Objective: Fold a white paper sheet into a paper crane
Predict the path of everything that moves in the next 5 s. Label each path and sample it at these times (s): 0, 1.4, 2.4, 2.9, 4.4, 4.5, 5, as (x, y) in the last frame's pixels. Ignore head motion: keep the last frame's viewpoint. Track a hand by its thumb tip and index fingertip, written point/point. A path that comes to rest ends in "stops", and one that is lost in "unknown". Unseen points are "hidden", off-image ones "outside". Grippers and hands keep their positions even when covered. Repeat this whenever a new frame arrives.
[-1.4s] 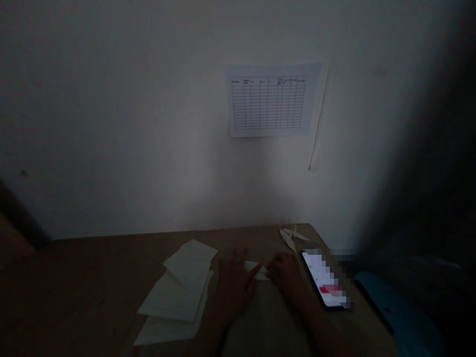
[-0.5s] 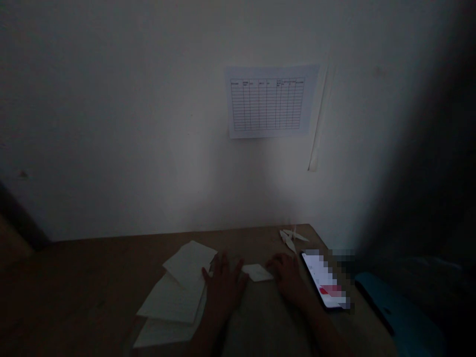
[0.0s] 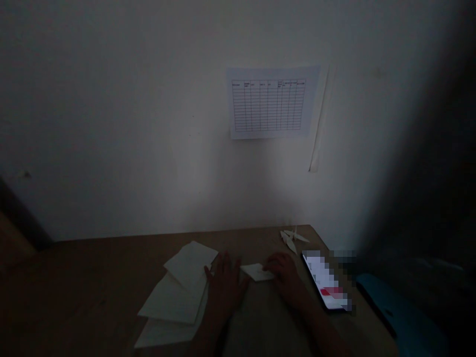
left hand: (244, 276)/(238, 258) (251, 276)/(255, 277) (251, 274)/(255, 274) (252, 275)/(255, 273) (255, 273)/(255, 269) (254, 274)/(254, 269) (248, 275)/(253, 268)
right hand: (279, 279)/(263, 269) (265, 274)/(262, 276) (264, 271)/(261, 273) (266, 270)/(264, 268) (264, 272)/(263, 268) (265, 273)/(263, 267) (271, 273)/(262, 267)

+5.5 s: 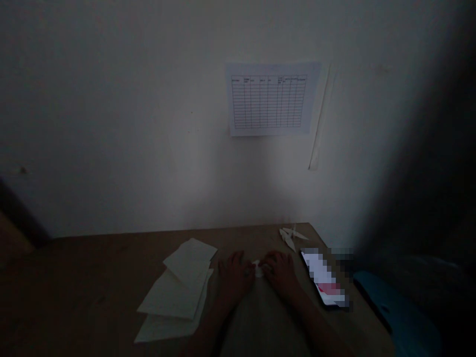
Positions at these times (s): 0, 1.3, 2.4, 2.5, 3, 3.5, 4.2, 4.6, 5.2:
left hand: (249, 271)/(252, 266) (246, 275)/(251, 262) (257, 279)/(257, 268) (259, 279)/(257, 267) (251, 277)/(253, 262) (245, 279)/(255, 264) (253, 278)/(255, 274) (255, 279)/(255, 272) (254, 275)/(256, 273)
right hand: (266, 267)/(260, 265) (272, 274)/(261, 262) (273, 271)/(262, 268) (272, 273)/(262, 269) (272, 272)/(260, 264) (268, 275)/(258, 268) (265, 275)/(257, 275) stops

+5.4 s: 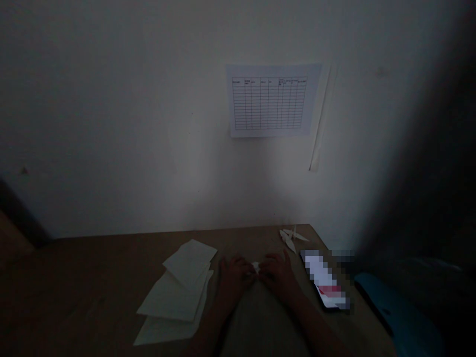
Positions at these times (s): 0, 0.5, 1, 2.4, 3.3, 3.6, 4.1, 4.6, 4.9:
left hand: (253, 274)/(255, 275) (252, 276)/(254, 274) (252, 273)/(253, 270) (245, 274)/(254, 265) (249, 274)/(254, 266) (249, 273)/(253, 267) (242, 276)/(252, 266) (249, 275)/(251, 265) (249, 275)/(250, 264)

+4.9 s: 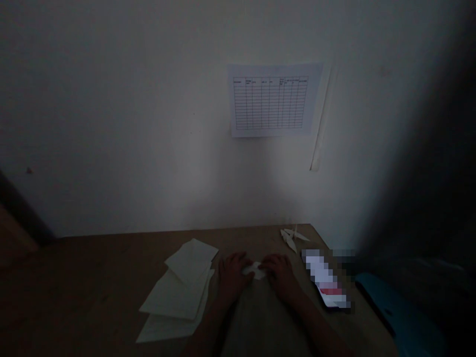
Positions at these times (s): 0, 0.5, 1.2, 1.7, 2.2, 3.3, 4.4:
left hand: (250, 274)/(251, 263) (248, 278)/(252, 266) (250, 279)/(254, 264) (253, 273)/(258, 265) (255, 277)/(259, 273) (254, 273)/(257, 269) (257, 270)/(257, 269)
right hand: (272, 273)/(258, 269) (267, 272)/(259, 271) (266, 272)/(263, 271) (269, 269)/(264, 271) (268, 275)/(263, 276) (270, 269)/(270, 269) (271, 268)/(271, 267)

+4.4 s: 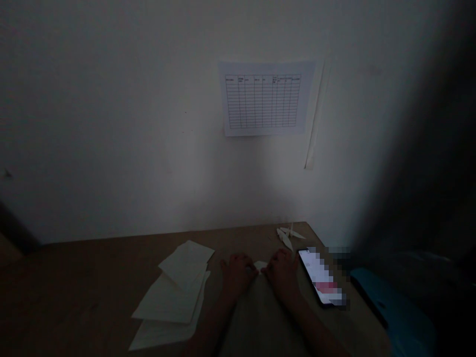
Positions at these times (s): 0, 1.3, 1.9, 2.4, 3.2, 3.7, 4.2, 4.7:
left hand: (254, 271)/(254, 270) (246, 278)/(253, 268) (249, 275)/(254, 268) (254, 272)/(255, 268) (245, 277)/(253, 268) (248, 271)/(254, 265) (253, 269)/(255, 263) (252, 276)/(256, 262)
right hand: (267, 267)/(268, 267) (272, 271)/(268, 265) (272, 272)/(265, 265) (269, 272)/(264, 262) (276, 274)/(264, 259) (273, 269)/(267, 259) (269, 269)/(266, 271) (273, 269)/(264, 266)

